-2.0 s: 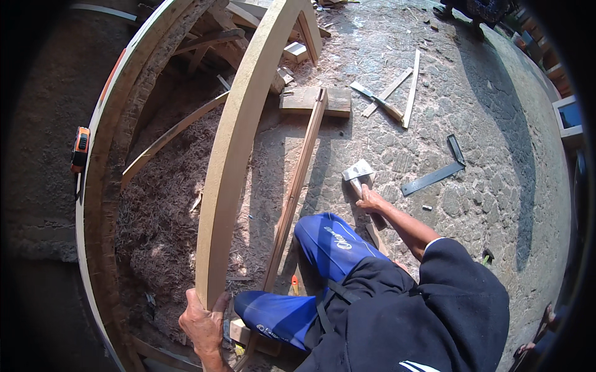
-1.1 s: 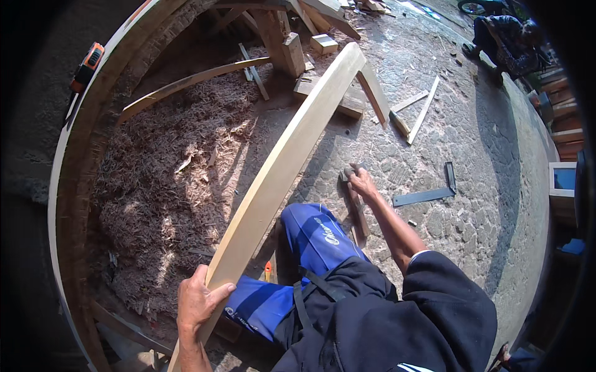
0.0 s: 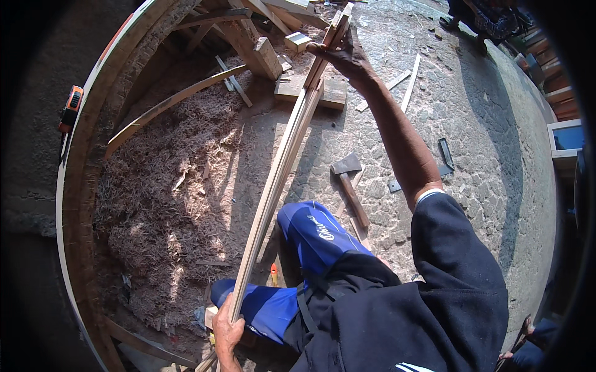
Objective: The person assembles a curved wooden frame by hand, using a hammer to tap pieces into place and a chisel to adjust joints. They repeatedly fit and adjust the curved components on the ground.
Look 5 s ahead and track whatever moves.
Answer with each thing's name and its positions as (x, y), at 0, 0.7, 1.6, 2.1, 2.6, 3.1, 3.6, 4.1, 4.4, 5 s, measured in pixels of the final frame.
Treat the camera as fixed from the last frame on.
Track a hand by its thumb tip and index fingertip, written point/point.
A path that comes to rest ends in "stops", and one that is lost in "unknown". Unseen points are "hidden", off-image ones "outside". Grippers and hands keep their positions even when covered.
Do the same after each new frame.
pale long grooved wooden rail: (265, 209) (263, 247) (297, 248) (310, 245) (313, 232) (324, 210) (330, 183) stops
short wooden piece with tenons: (329, 46) (315, 52) (319, 81) (330, 90) (325, 68) (324, 71) stops
hatchet with wooden handle: (349, 186) (349, 186) (349, 186) (350, 187) (350, 181) (362, 176) (368, 171) (368, 143) (358, 113) (367, 111)
left hand: (239, 320)/(231, 295) (246, 324)/(239, 304) (290, 305)/(282, 298) (303, 289)/(295, 283) (310, 267)/(302, 262) (311, 269)/(302, 256) (282, 277)/(276, 269) (277, 58)/(290, 61) (313, 34)/(334, 47) (333, 36)/(337, 61)
right hand: (307, 53)/(335, 26) (285, 61)/(292, 51) (300, 113)/(315, 75) (355, 201)/(351, 186) (344, 188)/(352, 170) (355, 185)/(353, 183) (361, 181)/(360, 178) (362, 158)/(362, 146) (357, 125)/(356, 120) (355, 125)/(355, 114)

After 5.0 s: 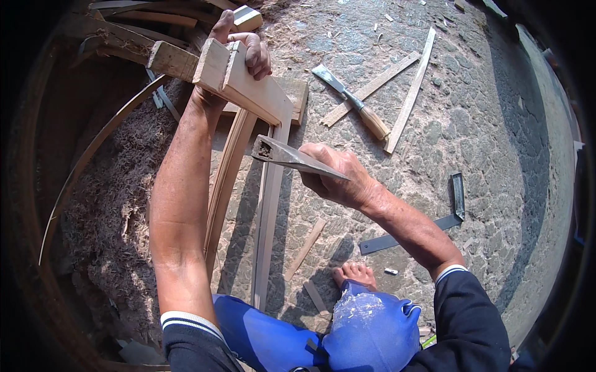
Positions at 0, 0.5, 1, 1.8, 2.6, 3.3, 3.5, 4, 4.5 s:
curved grooved wooden rail with end post: (214, 228) (214, 228) (214, 228) (214, 228) (214, 228) (214, 228) (214, 228) (196, 267) (194, 263)
short wooden piece with tenons: (244, 84) (242, 81) (248, 80) (254, 78) (312, 150) (218, 105) (195, 55) (243, 41) (244, 48)
hatchet with wooden handle: (312, 165) (307, 180) (309, 162) (308, 168) (360, 219) stops
left hand: (234, 14)/(249, 64) (234, 6)/(247, 57) (239, 7)/(256, 58) (247, 3)/(263, 52) (390, 195)/(354, 180) (248, 179)/(227, 163) (226, 186)/(184, 163) (226, 222)/(213, 216) (227, 224)/(214, 219)
right hand: (303, 171)/(303, 153) (304, 179)/(298, 164) (309, 171)/(310, 159) (310, 174)/(309, 162) (348, 106)/(319, 115) (181, 133)/(209, 71) (174, 94)/(201, 38) (226, 71)/(237, 36) (228, 79)/(236, 44)

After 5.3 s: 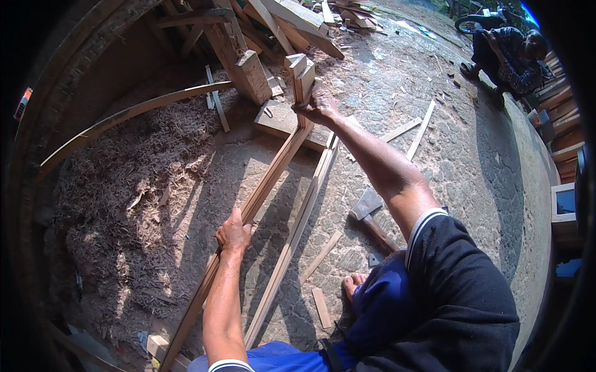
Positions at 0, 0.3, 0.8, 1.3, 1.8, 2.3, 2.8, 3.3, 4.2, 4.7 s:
curved grooved wooden rail with end post: (229, 240) (221, 237) (227, 240) (227, 239) (222, 266) (208, 288) (207, 299) (107, 301) (139, 312) (133, 303)
short wooden piece with tenons: (302, 88) (296, 72) (302, 86) (307, 80) (294, 101) (252, 136) (253, 148) (191, 227) (190, 224) (223, 229)
left hand: (250, 223)/(238, 216) (244, 224)/(233, 216) (249, 225)/(237, 217) (249, 226)/(237, 218) (233, 260)/(223, 237) (213, 299)/(203, 295) (207, 314)/(195, 306) (115, 323)/(88, 316) (139, 326)/(123, 333) (141, 328)/(120, 315)
right hand: (292, 110)/(310, 82) (287, 98)/(305, 77) (294, 120)/(311, 108) (239, 120)/(247, 116) (265, 205)/(255, 199) (228, 267)/(212, 263) (236, 263)/(215, 263) (159, 203)/(125, 204) (182, 213)/(149, 225) (175, 221)/(142, 227)

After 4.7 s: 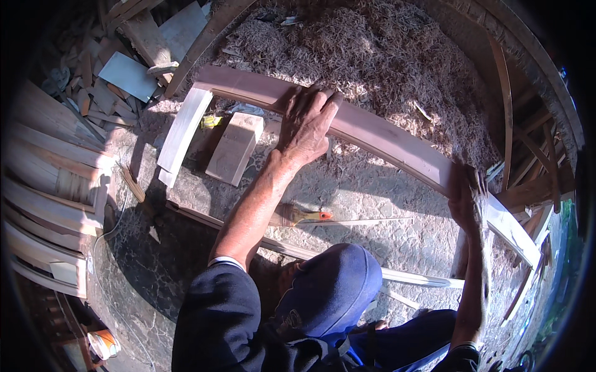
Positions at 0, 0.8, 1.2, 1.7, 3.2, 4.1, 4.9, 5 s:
pale long grooved wooden rail: (305, 254) (305, 254) (305, 254) (305, 254) (305, 254) (305, 254) (405, 273) (402, 270)
curved grooved wooden rail with end post: (363, 128) (345, 190) (362, 200) (353, 201) (345, 209) (372, 201) (371, 196) (374, 195)
short wooden piece with tenons: (520, 293) (518, 266) (524, 265) (520, 259) (513, 255) stops
left hand: (318, 129)/(338, 103) (307, 178)/(314, 171) (306, 183)/(306, 169) (286, 178)/(287, 166) (330, 186)/(333, 161) (357, 207)/(356, 192) stops
right hand: (455, 191)/(456, 161) (402, 226)/(396, 208) (386, 220)/(386, 209) (374, 214)/(373, 209) (379, 219)/(379, 212) (513, 227)/(512, 231) (388, 277)/(399, 260) (385, 280)/(395, 263)

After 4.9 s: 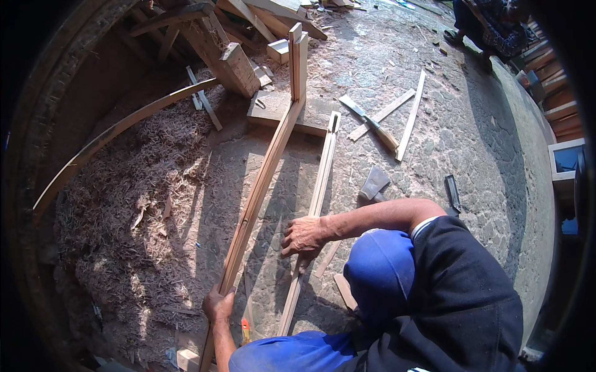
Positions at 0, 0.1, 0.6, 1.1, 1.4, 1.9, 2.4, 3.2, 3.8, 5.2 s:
pale long grooved wooden rail: (310, 228) (308, 231) (303, 243) (293, 240) (290, 229) (263, 307) (242, 309) (274, 233) (268, 274) (261, 304)
curved grooved wooden rail with end post: (242, 234) (240, 231) (234, 239) (234, 239) (234, 239) (234, 239) (234, 239) (234, 239) (242, 239) (237, 257)
left hand: (234, 289)/(222, 287) (235, 289)/(221, 286) (271, 328)/(264, 329) (258, 325)/(245, 328) (273, 318)/(259, 324) (277, 314)/(262, 316) (257, 303)/(241, 305) (255, 316)/(243, 317) (232, 293)/(214, 284) (235, 287)/(223, 283)
right hand: (305, 268)/(288, 252) (311, 265)/(294, 252) (306, 256)/(293, 254) (302, 235)/(285, 231) (299, 223)/(285, 216) (303, 213)/(280, 208) (292, 201)/(267, 195) (287, 223)/(263, 217) (297, 216)/(281, 212) (313, 229)/(275, 228)

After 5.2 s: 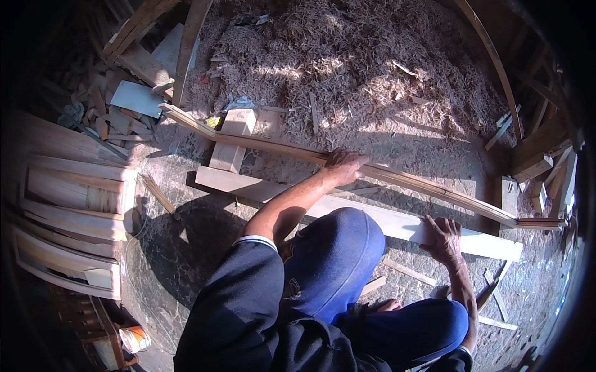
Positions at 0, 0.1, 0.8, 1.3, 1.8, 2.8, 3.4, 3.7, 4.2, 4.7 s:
pale long grooved wooden rail: (359, 210) (358, 208) (407, 214) (432, 221) (371, 212) stops
curved grooved wooden rail with end post: (359, 167) (358, 168) (373, 172) (391, 170) (395, 172) (387, 179) (364, 174) (359, 174) (364, 187) (364, 187)
left hand: (361, 177)/(362, 164) (361, 177)/(362, 164) (351, 173)/(351, 159) (356, 175)/(354, 159) (357, 176)/(354, 160) (362, 176)/(358, 162) (378, 181)/(376, 166) (366, 181)/(367, 152) (304, 237)/(332, 195) (309, 232)/(319, 221)
right hand: (423, 250)/(427, 216) (423, 249)/(427, 215) (415, 238)/(428, 205) (442, 243)/(459, 222) (497, 222)/(509, 210) (451, 193)/(453, 191) (434, 196)/(435, 176) (410, 192)/(406, 161) (413, 189)/(408, 151) (415, 281)/(423, 263)

